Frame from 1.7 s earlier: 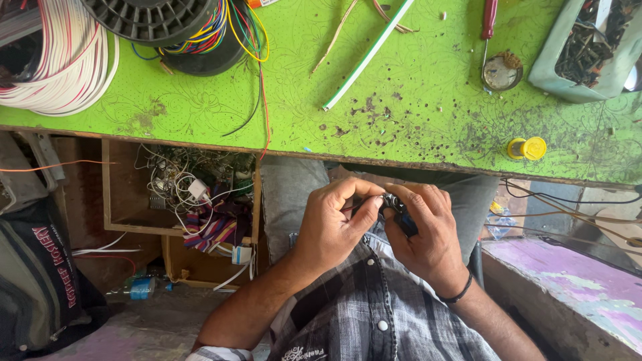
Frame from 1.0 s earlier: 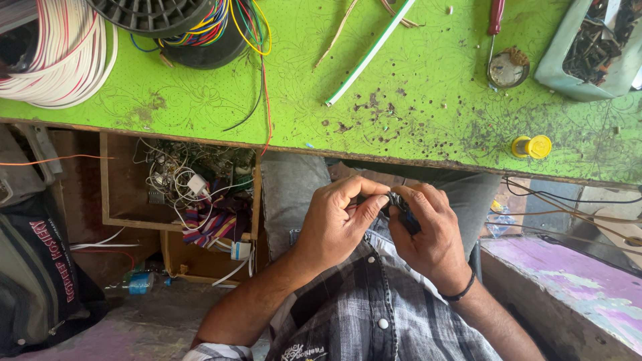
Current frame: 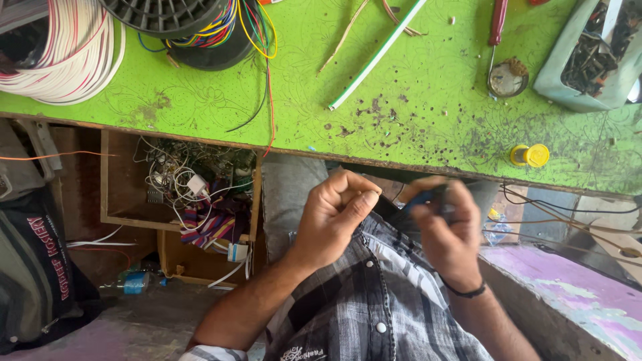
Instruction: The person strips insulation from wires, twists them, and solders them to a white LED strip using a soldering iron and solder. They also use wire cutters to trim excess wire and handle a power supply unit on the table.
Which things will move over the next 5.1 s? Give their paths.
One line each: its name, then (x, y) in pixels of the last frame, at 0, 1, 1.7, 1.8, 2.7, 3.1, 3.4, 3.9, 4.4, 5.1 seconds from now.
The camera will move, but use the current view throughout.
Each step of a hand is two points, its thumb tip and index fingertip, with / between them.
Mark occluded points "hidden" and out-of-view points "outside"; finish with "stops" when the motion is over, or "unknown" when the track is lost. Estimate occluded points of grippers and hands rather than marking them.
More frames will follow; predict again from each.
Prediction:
blue-handled wire cutters: (429, 201) (397, 208) (395, 218) (395, 218) (396, 221) (394, 220) (511, 207) (431, 127) stops
short red and black wire pair: (378, 194) (370, 187) (377, 200) (377, 201) (379, 202) (377, 202) (354, 203) (359, 187) (348, 166) (365, 185)
small round flux tin: (508, 78) (508, 78) (508, 78) (508, 78) (508, 78) (508, 78) (508, 78) (508, 78) (526, 67) (384, 187)
left hand: (372, 197)/(376, 197) (367, 194)/(369, 189) (378, 205)/(377, 201) (378, 205)/(379, 201) (380, 206)/(379, 204) (374, 206)/(373, 203) (355, 204)/(358, 207) (355, 190)/(355, 187) (347, 170)/(348, 169) (371, 197)/(361, 190)
right hand: (420, 213)/(423, 190) (384, 213)/(387, 187) (381, 218)/(383, 194) (380, 219)/(384, 194) (386, 222)/(383, 198) (383, 225)/(381, 207) (475, 211)/(479, 196) (439, 117)/(463, 86) (509, 85)/(549, 58) (382, 209)/(393, 162)

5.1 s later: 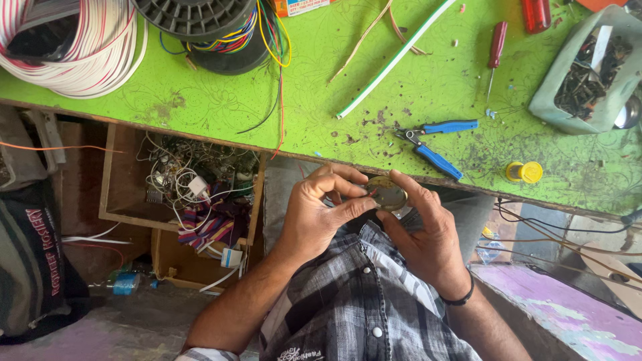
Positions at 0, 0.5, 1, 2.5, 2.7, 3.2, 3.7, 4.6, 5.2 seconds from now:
short red and black wire pair: (367, 194) (365, 192) (367, 191) (359, 182) (359, 183) (360, 182) (361, 181) (364, 183) (313, 160)
small round flux tin: (387, 195) (387, 197) (388, 196) (389, 197) (388, 197) (387, 198) (388, 197) (429, 174) (458, 97)
left hand: (372, 205)/(363, 198) (369, 201)/(360, 198) (371, 200)/(362, 197) (366, 196)/(364, 188) (367, 196)/(363, 187) (366, 195)/(364, 188) (365, 195)/(365, 185) (361, 188)/(362, 183) (313, 164)/(313, 159)
right hand: (382, 217)/(396, 172) (383, 220)/(392, 178) (384, 220)/(396, 177) (387, 219)/(399, 179) (387, 218)/(400, 178) (386, 219)/(396, 180) (389, 219)/(400, 178) (414, 194)/(450, 156) (376, 118)/(363, 98)

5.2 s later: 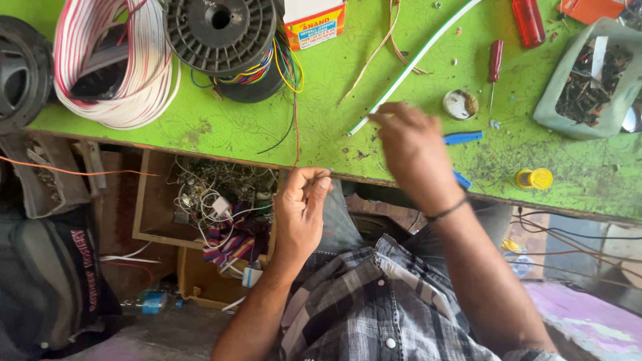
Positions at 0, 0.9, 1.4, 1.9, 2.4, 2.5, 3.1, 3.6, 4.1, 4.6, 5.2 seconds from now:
short red and black wire pair: (327, 176) (352, 210) (362, 217) (370, 210) (366, 215) (366, 213) (366, 204) (370, 215) (377, 216) (376, 218) (368, 217)
white and green LED strip: (400, 79) (422, 110) (420, 114) (414, 121) (412, 124) (412, 123) (414, 119) (414, 125) (412, 128) stops
blue-handled soldering iron: hidden hidden hidden hidden hidden hidden outside outside (605, 180) (601, 178) outside
left hand: (327, 180)/(327, 175) (364, 204)/(365, 196) (374, 201)/(368, 204) (380, 200)/(376, 194) (376, 200)/(372, 196) (374, 201)/(370, 198) (376, 197)/(370, 195) (384, 200)/(376, 197) stops
right hand: (385, 135)/(372, 118) (401, 162)/(389, 168) (399, 159)/(390, 153) (395, 171)/(393, 157) (507, 271)/(511, 261) (632, 297)/outside outside (609, 291)/outside (529, 177)/(562, 186) (538, 191)/(562, 193) outside

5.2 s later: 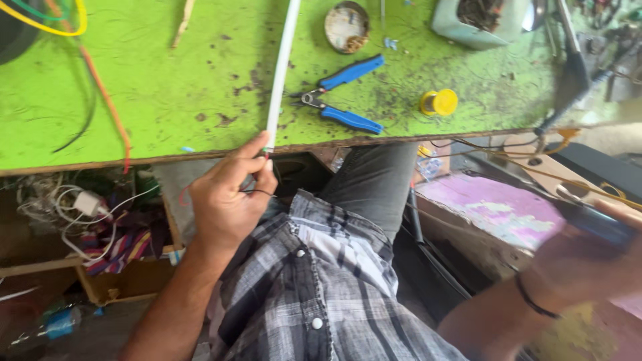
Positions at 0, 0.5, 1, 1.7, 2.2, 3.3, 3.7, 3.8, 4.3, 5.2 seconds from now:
short red and black wire pair: (258, 187) (257, 187) (258, 187) (259, 187) (263, 188) (268, 177) stops
blue-handled soldering iron: (592, 221) (549, 189) (545, 187) (543, 183) (545, 182) (402, 210) (369, 205) (364, 205) (360, 198) (362, 198)
left hand: (270, 161)/(261, 159) (269, 161)/(259, 160) (270, 160)/(260, 162) (271, 162)/(263, 161) (271, 161)/(263, 160) (277, 159)/(269, 155) (280, 161)/(272, 155) (280, 161)/(273, 156) (280, 162)/(275, 150) (280, 162)/(274, 136)
right hand: (638, 241)/(615, 235) (608, 211)/(576, 197) (607, 211)/(571, 195) (601, 207)/(576, 190) (607, 211)/(579, 190) (414, 229)/(432, 206) (378, 221)/(393, 200) (375, 221)/(390, 198) (369, 214)/(383, 194) (371, 213)/(386, 191)

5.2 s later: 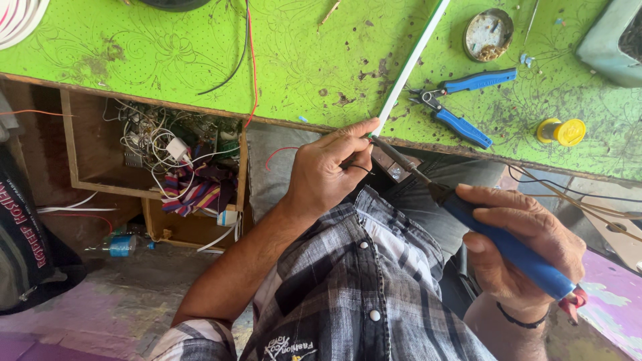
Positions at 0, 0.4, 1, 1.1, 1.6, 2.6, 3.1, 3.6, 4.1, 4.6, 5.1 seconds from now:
white and green LED strip: (411, 62) (411, 63) (411, 63) (411, 63) (413, 55) (419, 51) (413, 59) stops
blue-handled soldering iron: (460, 209) (467, 213) (479, 219) (496, 223) (422, 115) (432, 96) (562, 224) (471, 225) (456, 221) (453, 219) (461, 228)
left hand: (370, 154)/(375, 128) (370, 152)/(368, 143) (369, 151)/(364, 146) (368, 151)/(364, 146) (366, 152)/(369, 125) (371, 156)/(362, 148) (373, 155)/(359, 159) (374, 155)/(362, 158) stops
right hand: (469, 226)/(488, 209) (478, 233)/(499, 215) (493, 248)/(513, 223) (497, 261)/(510, 230) (380, 184)/(371, 165) (385, 158)/(377, 141) (519, 241)/(557, 236) (484, 247)/(498, 228) (461, 242)/(477, 228) (457, 239)/(471, 226) (466, 252)/(482, 235)

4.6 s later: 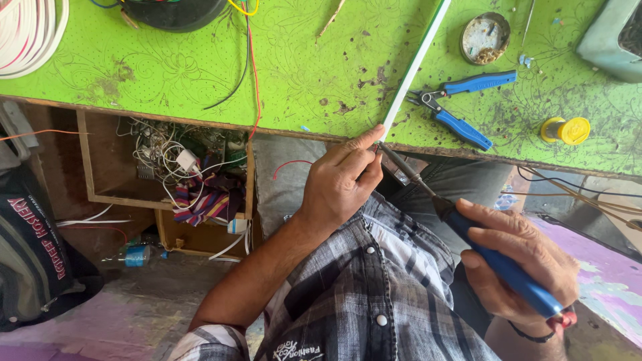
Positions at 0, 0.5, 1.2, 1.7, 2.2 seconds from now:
blue-handled soldering iron: (460, 222) (468, 231) (456, 223) (459, 225) (484, 235)
right hand: (465, 242)/(479, 228) (474, 255)/(490, 237) (461, 243)/(475, 229) (463, 246)/(481, 231) (490, 258)/(512, 240)

